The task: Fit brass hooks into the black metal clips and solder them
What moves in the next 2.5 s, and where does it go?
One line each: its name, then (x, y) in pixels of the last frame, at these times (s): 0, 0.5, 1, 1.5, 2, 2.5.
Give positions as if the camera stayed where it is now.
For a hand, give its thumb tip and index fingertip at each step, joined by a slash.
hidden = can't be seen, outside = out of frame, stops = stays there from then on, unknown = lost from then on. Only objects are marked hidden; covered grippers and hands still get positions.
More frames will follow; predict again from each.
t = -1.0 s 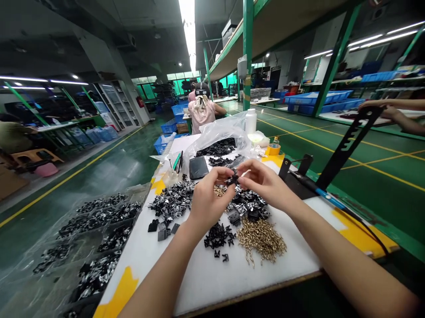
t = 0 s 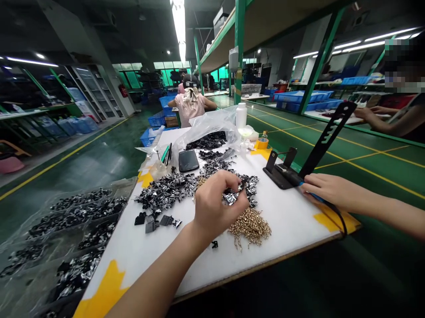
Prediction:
blue-handled soldering iron: (313, 191) (318, 195) (310, 205) (306, 204) (308, 201) (305, 199)
black metal clip: (240, 186) (238, 180) stops
left hand: (241, 192)/(237, 198) (241, 184)/(230, 180) (240, 185)/(230, 182) (241, 184)/(231, 182) (240, 184)/(227, 183) (239, 183)/(226, 183)

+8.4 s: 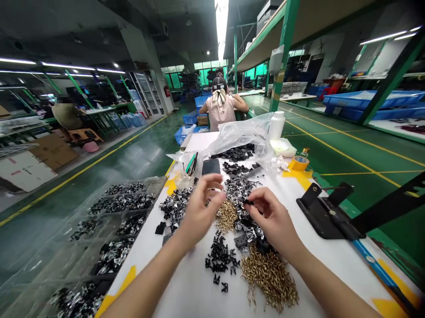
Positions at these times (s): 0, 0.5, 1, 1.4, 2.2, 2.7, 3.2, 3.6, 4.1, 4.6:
black metal clip: (249, 203) (236, 207) (235, 208) (236, 214) (238, 215) (238, 215) (238, 214) (235, 207) (237, 208) (237, 210)
right hand: (248, 205)/(250, 201) (248, 213)/(238, 209) (245, 216)/(231, 204) (243, 222)/(238, 213) (247, 221)/(242, 214) (245, 218)/(243, 211) (243, 213)/(242, 203) (246, 210)/(243, 203) (244, 212)/(241, 201) (244, 216)/(243, 207)

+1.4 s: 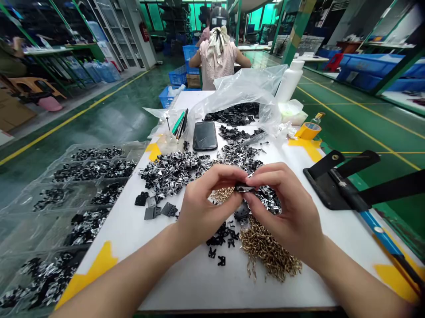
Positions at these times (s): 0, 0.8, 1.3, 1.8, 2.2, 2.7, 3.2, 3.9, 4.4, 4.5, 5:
black metal clip: (243, 187) (246, 189) (246, 189) (246, 187) (243, 178) (245, 180) (245, 182) (238, 188) (238, 185) stops
left hand: (240, 195)/(248, 179) (240, 201)/(247, 183) (239, 201)/(247, 183) (245, 202)/(254, 178) (239, 186)/(242, 164) (241, 187)/(246, 167) (241, 187)/(244, 167) (236, 180)/(244, 173) (235, 180)/(242, 169) (235, 180)/(242, 169) (238, 187)/(243, 167)
right hand: (251, 198)/(248, 187) (256, 196)/(253, 187) (254, 192)/(253, 183) (254, 186)/(252, 173) (259, 183)/(255, 172) (255, 185)/(252, 169) (254, 191)/(253, 178) (247, 198)/(240, 190) (246, 194)/(242, 186) (247, 195)/(242, 184) (252, 190)/(248, 174)

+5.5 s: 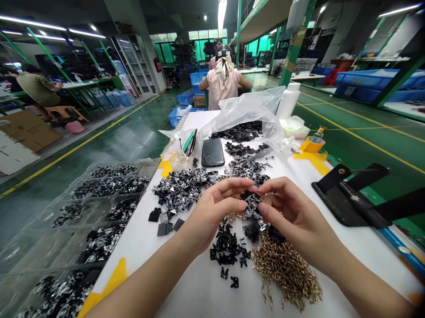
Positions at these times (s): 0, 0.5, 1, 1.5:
left hand: (248, 205)/(253, 185) (254, 202)/(252, 185) (249, 201)/(251, 189) (252, 237)/(263, 210)
right hand: (262, 205)/(261, 196) (254, 208)/(254, 195) (270, 200)/(263, 187) (270, 203)/(261, 190)

